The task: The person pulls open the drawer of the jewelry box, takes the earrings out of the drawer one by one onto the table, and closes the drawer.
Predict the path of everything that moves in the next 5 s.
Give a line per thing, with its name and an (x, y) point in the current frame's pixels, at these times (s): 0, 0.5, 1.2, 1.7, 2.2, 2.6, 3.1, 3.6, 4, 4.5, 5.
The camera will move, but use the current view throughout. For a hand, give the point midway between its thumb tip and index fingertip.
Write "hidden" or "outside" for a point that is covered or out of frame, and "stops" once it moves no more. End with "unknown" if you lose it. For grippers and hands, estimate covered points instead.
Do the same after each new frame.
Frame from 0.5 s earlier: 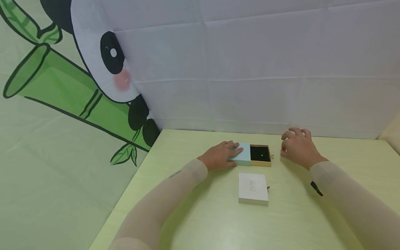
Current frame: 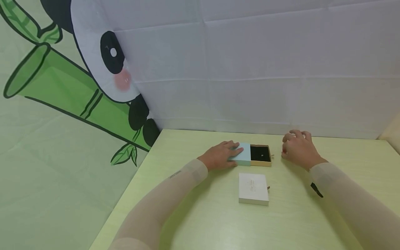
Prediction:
right hand: (278, 155) (281, 160) (293, 157) (291, 145) (288, 148) (281, 147) (280, 151) (279, 151) (278, 150) (279, 151) (277, 154)

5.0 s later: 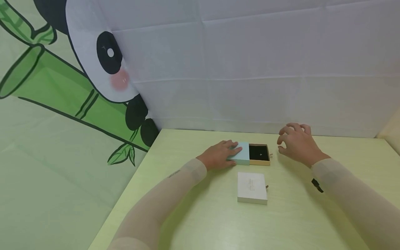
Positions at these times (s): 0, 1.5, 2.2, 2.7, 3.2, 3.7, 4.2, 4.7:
right hand: (273, 147) (270, 147) (268, 145) (267, 146) (265, 150) stops

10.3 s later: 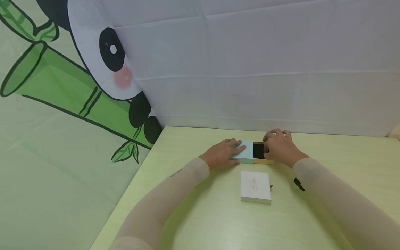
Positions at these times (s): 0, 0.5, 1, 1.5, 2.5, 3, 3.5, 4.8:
right hand: (259, 156) (260, 156) (259, 154) (260, 155) (260, 152) (260, 151) (260, 151) (262, 147)

